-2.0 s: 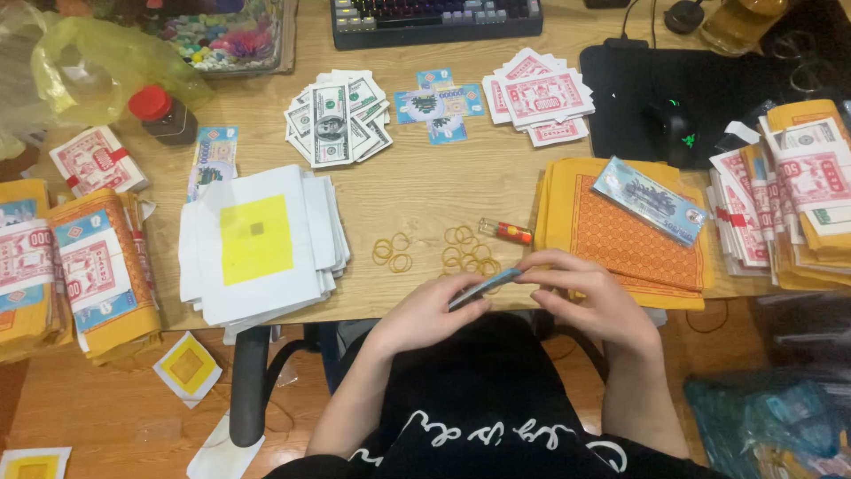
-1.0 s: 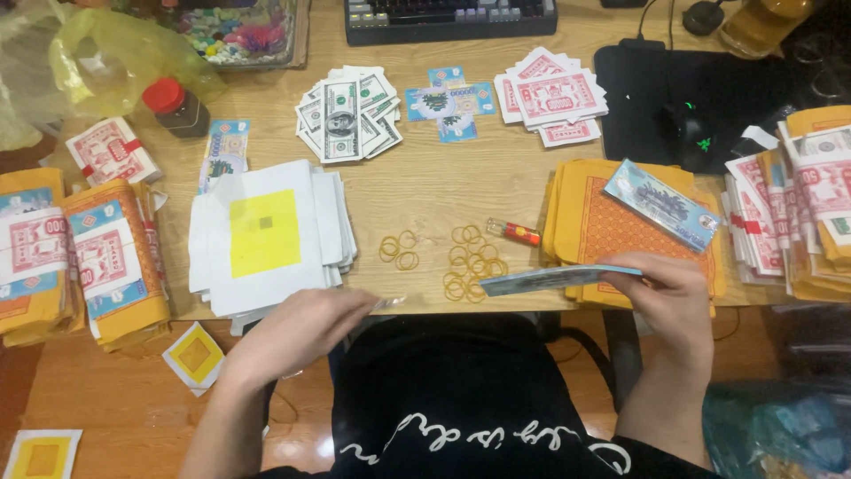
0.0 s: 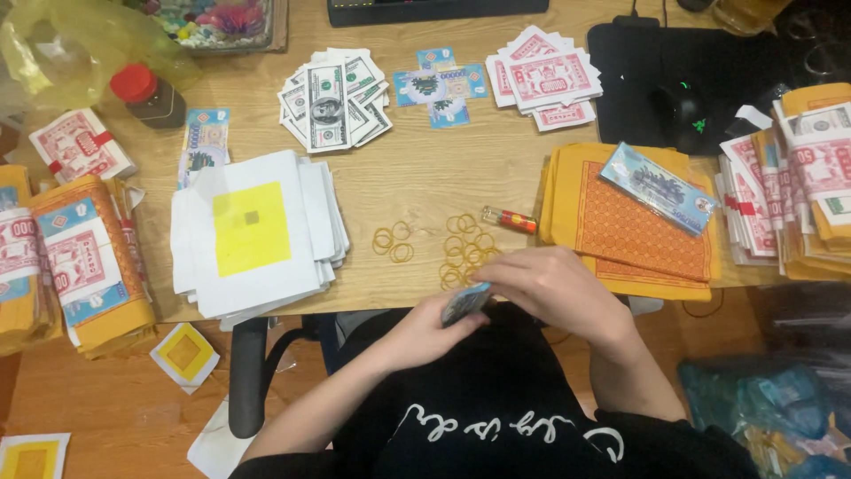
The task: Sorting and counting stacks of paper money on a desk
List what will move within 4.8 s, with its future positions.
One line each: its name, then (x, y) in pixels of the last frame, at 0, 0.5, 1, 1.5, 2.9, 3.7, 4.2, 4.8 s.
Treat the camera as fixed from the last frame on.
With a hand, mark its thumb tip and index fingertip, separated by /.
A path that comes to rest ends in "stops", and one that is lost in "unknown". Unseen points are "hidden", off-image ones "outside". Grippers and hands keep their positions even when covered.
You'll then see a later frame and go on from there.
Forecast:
stack of blue paper banknotes: (465, 305) (446, 240) (445, 245) (462, 251) (458, 260) (435, 251) (428, 249) (423, 252)
small batch of blue banknotes: hidden hidden hidden hidden hidden (519, 242) (482, 250) (495, 245)
left hand: (487, 322)/(493, 297) (483, 248)/(471, 234) (457, 231)/(468, 239) (488, 262)/(495, 254) (481, 243)/(484, 257) (466, 240)/(456, 237) (466, 249)/(451, 239) (459, 241)/(444, 230)
right hand: (487, 288)/(474, 281) (491, 251)/(499, 213) (508, 242)/(512, 250) (479, 250)/(493, 205) (467, 275)/(487, 216) (508, 247)/(513, 230) (469, 254)/(474, 250) (491, 255)/(496, 233)

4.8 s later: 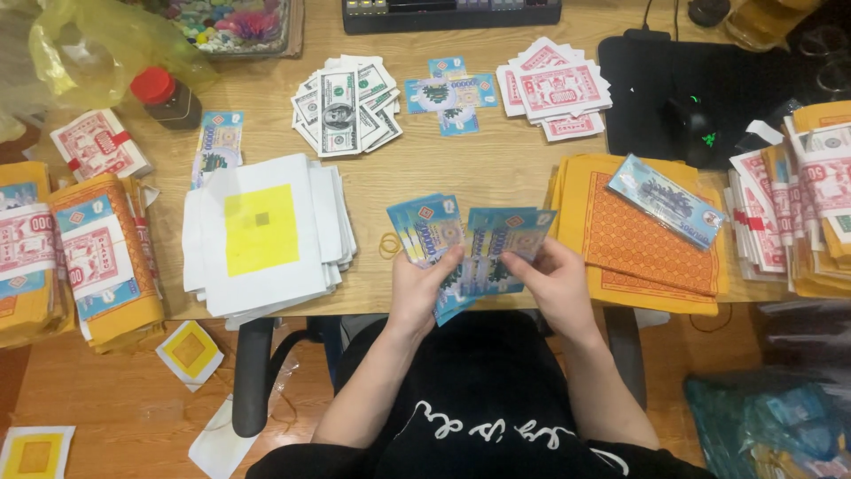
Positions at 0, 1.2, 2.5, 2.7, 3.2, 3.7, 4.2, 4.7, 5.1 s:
stack of blue paper banknotes: (431, 255) (433, 256) (451, 262) (445, 260) (456, 266) (474, 271) (465, 267) (395, 243) (372, 230)
small batch of blue banknotes: (503, 250) (518, 247) (506, 263) (505, 258) (532, 268) (528, 270) (556, 255) (478, 230) (479, 74)
left hand: (467, 245)/(452, 235) (465, 242)/(451, 231) (476, 241)/(473, 243) (468, 237)/(468, 239) (473, 239)/(470, 245) (490, 261)/(492, 247) (479, 267)/(482, 245) (431, 235)/(409, 220) (382, 214)/(399, 212)
right hand: (498, 260)/(504, 239) (502, 230)/(514, 263) (498, 245)/(498, 246) (504, 241)/(506, 235) (522, 250)/(510, 241) (488, 272)/(491, 239) (536, 249)/(523, 228) (518, 227)/(519, 212) (515, 96)/(512, 103)

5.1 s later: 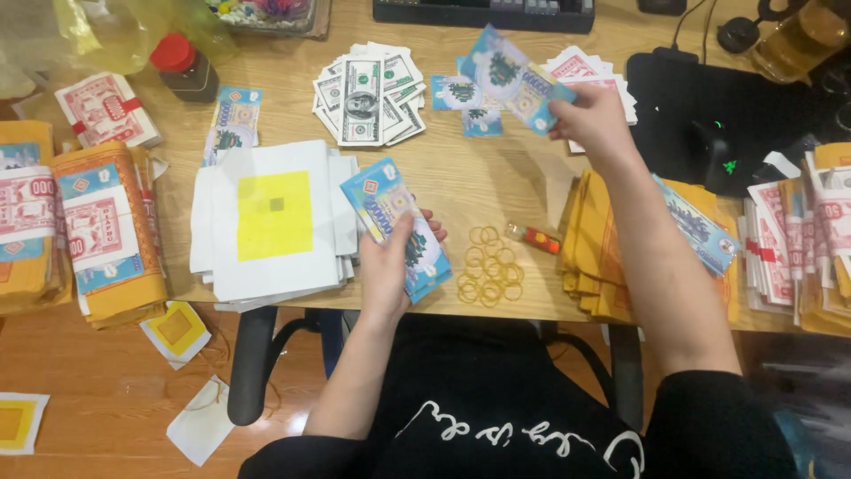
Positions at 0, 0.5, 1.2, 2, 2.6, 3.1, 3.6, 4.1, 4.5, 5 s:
stack of blue paper banknotes: (396, 229) (410, 220) (436, 231) (443, 250) (441, 253) (442, 254) (440, 252) (458, 255) stops
small batch of blue banknotes: (516, 80) (498, 92) (480, 96) stops
small batch of blue banknotes: hidden hidden hidden (533, 252) (501, 253) (511, 265) (502, 273) (527, 267) (532, 263) (541, 245)
left hand: (409, 214)/(425, 214) (422, 206)/(440, 211) (462, 227)/(455, 214) (472, 243)/(466, 235) (485, 255)/(467, 235) (483, 258)/(466, 230) (481, 259)/(462, 225) (467, 242)/(469, 236) (484, 246)/(467, 227) (478, 245)/(464, 230)
right hand: (552, 107)/(548, 113) (529, 57)/(523, 49) (479, 113)/(473, 120) (522, 256)/(518, 245) (488, 260)/(504, 269) (490, 265)/(517, 280) (491, 273)/(511, 278) (505, 256)/(511, 247) (508, 262)/(515, 247) (529, 241)/(538, 228)

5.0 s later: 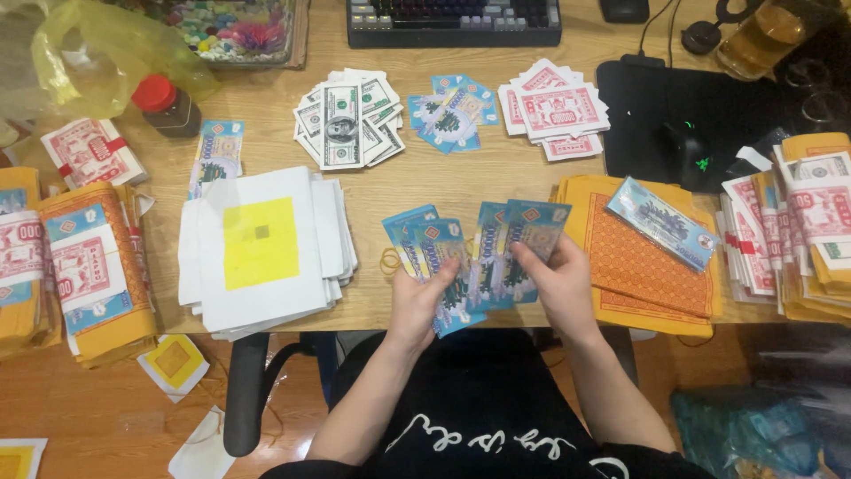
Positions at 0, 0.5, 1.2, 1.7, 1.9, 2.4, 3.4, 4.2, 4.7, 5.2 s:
stack of blue paper banknotes: (433, 269) (418, 267) (421, 258) (417, 256) (414, 259) (382, 252) (415, 260) (417, 258) (399, 252) (400, 256)
small batch of blue banknotes: (516, 253) (487, 266) (471, 265) (465, 265) (467, 265) (462, 140) (451, 107) stops
small batch of blue banknotes: hidden hidden hidden hidden hidden hidden hidden (457, 260) (479, 232) (473, 236)
left hand: (457, 256)/(444, 243) (457, 260)/(439, 236) (442, 248)/(438, 234) (426, 250)/(429, 239) (428, 248)/(423, 231) (395, 229)/(392, 224) (422, 238)/(420, 233) (459, 256)/(441, 240) (430, 242)/(422, 232) (440, 247)/(424, 236)
right hand: (507, 249)/(514, 236) (480, 272)/(490, 251) (461, 255)/(466, 240) (468, 256)/(465, 235) (469, 257)/(465, 238) (484, 150)/(491, 140) (423, 260)/(422, 231) (445, 253)/(448, 239) (484, 218)/(491, 224) (478, 224)/(478, 218)

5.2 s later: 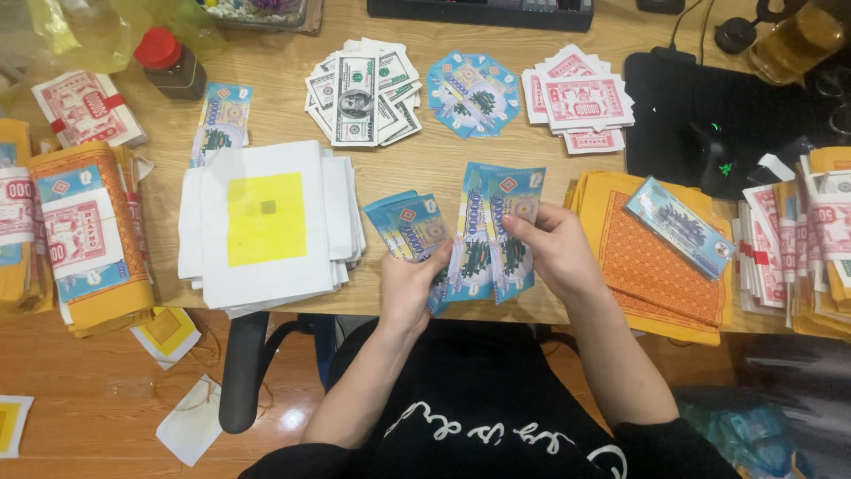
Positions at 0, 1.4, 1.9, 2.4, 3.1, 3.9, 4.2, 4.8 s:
stack of blue paper banknotes: (415, 246) (415, 237) (440, 245) (399, 235) (400, 220) (439, 256) stops
small batch of blue banknotes: (496, 233) (488, 238) (501, 249) (445, 202) (474, 77) (488, 88) stops
small batch of blue banknotes: hidden hidden hidden hidden hidden (494, 240) (562, 247) (489, 278)
left hand: (457, 240)/(441, 226) (445, 233)/(436, 208) (473, 251)/(457, 221) (426, 219)/(405, 204) (421, 208)/(414, 205) (442, 238)/(445, 225) (458, 246)/(453, 232) (481, 268)/(463, 230)
right hand: (499, 219)/(499, 213) (489, 227)/(482, 211) (492, 243)/(499, 247) (497, 206)/(502, 204) (505, 54)/(504, 51) (497, 231)/(499, 224) (552, 249)/(552, 231) (478, 277)/(488, 258)

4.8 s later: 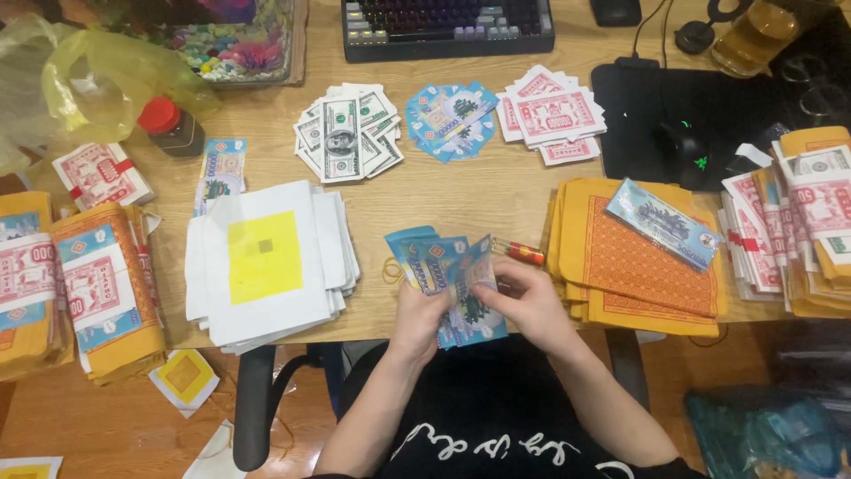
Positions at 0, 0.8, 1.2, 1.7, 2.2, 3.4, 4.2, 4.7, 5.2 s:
stack of blue paper banknotes: (425, 277) (429, 278) (424, 275) (410, 270) (412, 268) (411, 269) (414, 267) (405, 270) (414, 261)
small batch of blue banknotes: (472, 289) (474, 286) (480, 270) (458, 267) (460, 110) (449, 118) stops
small batch of blue banknotes: hidden hidden hidden hidden hidden (461, 243) (488, 234) (465, 265) (474, 264)
left hand: (471, 282)/(451, 248) (470, 281)/(452, 250) (453, 256)/(445, 247) (448, 261)/(432, 248) (438, 256)/(434, 247) (434, 253)/(424, 243) (430, 249)/(431, 240) (445, 264)/(431, 242) (423, 239)/(438, 237)
right hand: (467, 290)/(475, 271) (461, 289)/(471, 271) (485, 269)/(483, 247) (466, 276)/(463, 253) (468, 120)/(475, 117) (467, 232)/(471, 226) (488, 240)/(493, 227) (462, 278)/(470, 247) (479, 254)/(482, 249)

